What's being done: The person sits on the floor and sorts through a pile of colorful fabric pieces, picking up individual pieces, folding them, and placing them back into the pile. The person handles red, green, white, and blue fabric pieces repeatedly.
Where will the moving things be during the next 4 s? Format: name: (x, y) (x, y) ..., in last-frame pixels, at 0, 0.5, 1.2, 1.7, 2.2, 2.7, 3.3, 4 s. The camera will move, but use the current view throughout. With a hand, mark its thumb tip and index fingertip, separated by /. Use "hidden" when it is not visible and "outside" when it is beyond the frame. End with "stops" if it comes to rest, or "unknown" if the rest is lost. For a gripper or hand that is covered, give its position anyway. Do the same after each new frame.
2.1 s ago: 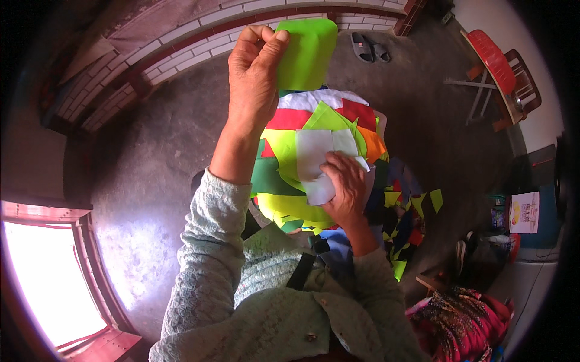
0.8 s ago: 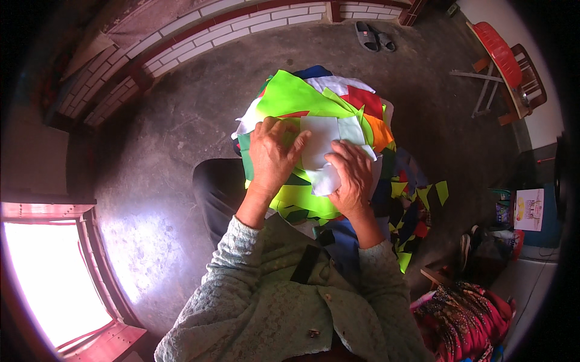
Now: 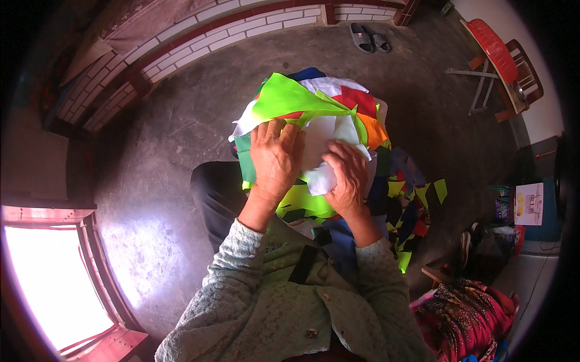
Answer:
white rectangular fabric piece: (316, 151) (335, 165) (322, 170) (203, 148) (211, 155) (282, 132) (287, 154) (270, 136)
bunch of neon green fabric scraps: (344, 131) (344, 131) (344, 131) (315, 146) (370, 124) (402, 168) (399, 183) (393, 184)
pale gray fabric piece: hidden hidden (327, 129) (330, 140) (381, 130) (427, 168) (425, 183) (419, 185)
left hand: (302, 136)/(298, 130) (319, 161)/(320, 153) (299, 172)/(297, 165) (173, 154)/(174, 151) (184, 160)/(187, 153) (244, 123)/(245, 122) (270, 130)/(258, 116) (317, 113)/(315, 108)
right hand: (326, 179)/(327, 155) (322, 171)/(347, 147) (320, 173)/(340, 143) (324, 180)/(325, 143) (392, 136)/(394, 126) (426, 172)/(417, 151) (423, 183)/(414, 163) (419, 183)/(407, 163)

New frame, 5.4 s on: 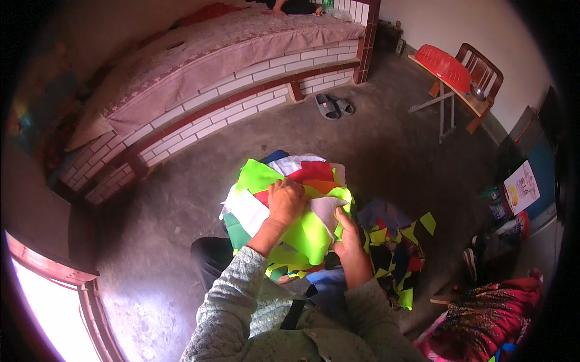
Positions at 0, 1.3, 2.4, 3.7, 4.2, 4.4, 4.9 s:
bunch of neon green fabric scraps: (319, 222) (310, 225) (310, 227) (309, 226) (339, 223) (353, 224) (361, 242)
neon green fabric strip: hidden (259, 136) (283, 170) stops
pale gray fabric piece: (326, 210) (310, 218) (309, 222) (311, 222) (347, 214) (365, 217) (383, 235)
left hand: (304, 197)/(299, 194) (250, 102)/(252, 105) (294, 204)/(290, 195) (293, 204)/(290, 195) (293, 200)/(291, 192) (288, 201)/(287, 195) (343, 252)/(338, 229)
right hand: (338, 210)/(332, 203) (327, 219)/(326, 205) (326, 223)/(324, 211) (325, 223)/(325, 210) (356, 218)/(347, 206) (371, 220)/(356, 208) (383, 234)/(365, 219)

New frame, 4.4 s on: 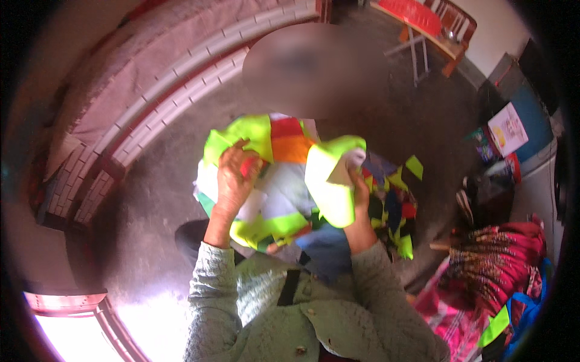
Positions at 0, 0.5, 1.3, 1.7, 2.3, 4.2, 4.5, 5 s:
bunch of neon green fabric scraps: (333, 177) (345, 196) (334, 205) (336, 205) (338, 206) (339, 215) (336, 219) (336, 220)
pale gray fabric piece: (346, 168) (369, 185) (346, 192) (350, 193) (352, 194) (367, 202) (364, 205) (361, 205)
left hand: (259, 165)/(256, 158) (326, 210)/(317, 186) (307, 200)/(308, 212) (309, 202)/(307, 205) (314, 207)/(313, 202) (334, 224)/(329, 212) (329, 224)/(323, 211) (328, 222)/(326, 214)
right hand: (353, 170)/(334, 160) (368, 185)/(346, 171) (362, 191)/(352, 183) (363, 193)/(350, 185) (363, 195)/(349, 188) (355, 203)/(337, 200) (356, 208)/(340, 202) (345, 207)/(336, 198)

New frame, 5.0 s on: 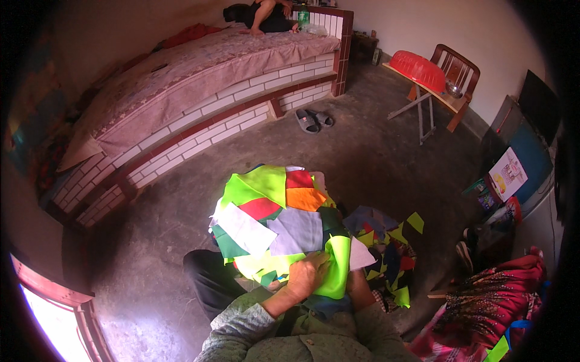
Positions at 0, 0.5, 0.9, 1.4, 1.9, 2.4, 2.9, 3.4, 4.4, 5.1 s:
bunch of neon green fabric scraps: (335, 265) (336, 267) (335, 268) (335, 269) (336, 267) (332, 264) (324, 269) (329, 279) stops
large neon green fabric piece: hidden hidden hidden hidden hidden hidden (316, 263) (300, 260) (291, 184) (287, 182)
pale gray fabric piece: (360, 254) (353, 258) (350, 256) (351, 256) (352, 256) (355, 252) (340, 263) (338, 267) (335, 267) (332, 264)
left hand: (328, 264)/(327, 257) (328, 262)/(328, 256) (326, 263)/(326, 255) (326, 263)/(326, 255) (324, 260)/(323, 254) (314, 254)/(315, 252) (305, 253)/(309, 249) (279, 246)/(279, 239) (282, 185)/(282, 180) (297, 192)/(292, 184)

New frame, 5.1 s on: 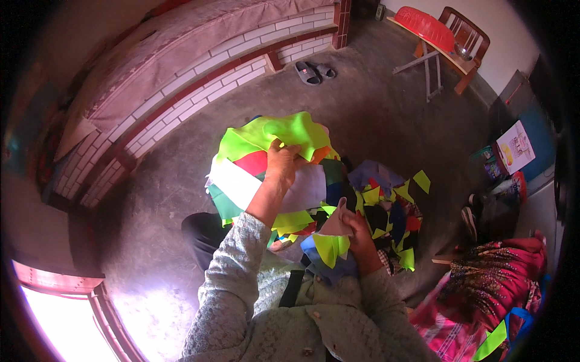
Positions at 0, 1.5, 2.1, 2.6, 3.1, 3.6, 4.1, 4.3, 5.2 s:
bunch of neon green fabric scraps: (333, 243) (330, 234) (330, 239) (333, 235) (334, 235) (334, 234) (332, 232) (332, 230) (325, 220)
large neon green fabric piece: (285, 134) (300, 137) stops
pale gray fabric piece: (336, 222) (338, 208) (331, 208) (276, 164) (258, 156) (259, 153) (255, 156) stops
left hand: (297, 144)/(292, 136) (315, 197)/(316, 192) (324, 210)/(328, 205) (259, 161)/(270, 149) (239, 159)/(234, 152) (259, 169)/(254, 157) (285, 185)/(278, 174) (323, 222)/(317, 215) (305, 204)/(305, 205)
right hand: (343, 219)/(335, 210) (351, 206)/(337, 202) (350, 212)/(336, 205) (347, 211)/(337, 209) stops

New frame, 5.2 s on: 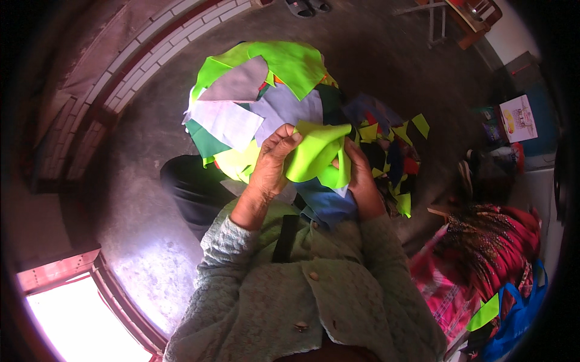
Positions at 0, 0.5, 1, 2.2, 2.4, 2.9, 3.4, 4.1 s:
bunch of neon green fabric scraps: (322, 156) (335, 170) (337, 161) (330, 157) (331, 159) (334, 158) (332, 152) (342, 168)
small neon green fabric piece: (311, 149) (329, 130) (299, 87) (309, 94) stops
left hand: (299, 135)/(299, 137) (327, 125)/(325, 126) (287, 104)/(274, 88) (305, 103)/(291, 76) (306, 102)/(293, 75) (308, 102)/(295, 76) (309, 100)/(294, 73) (350, 158)/(345, 134)

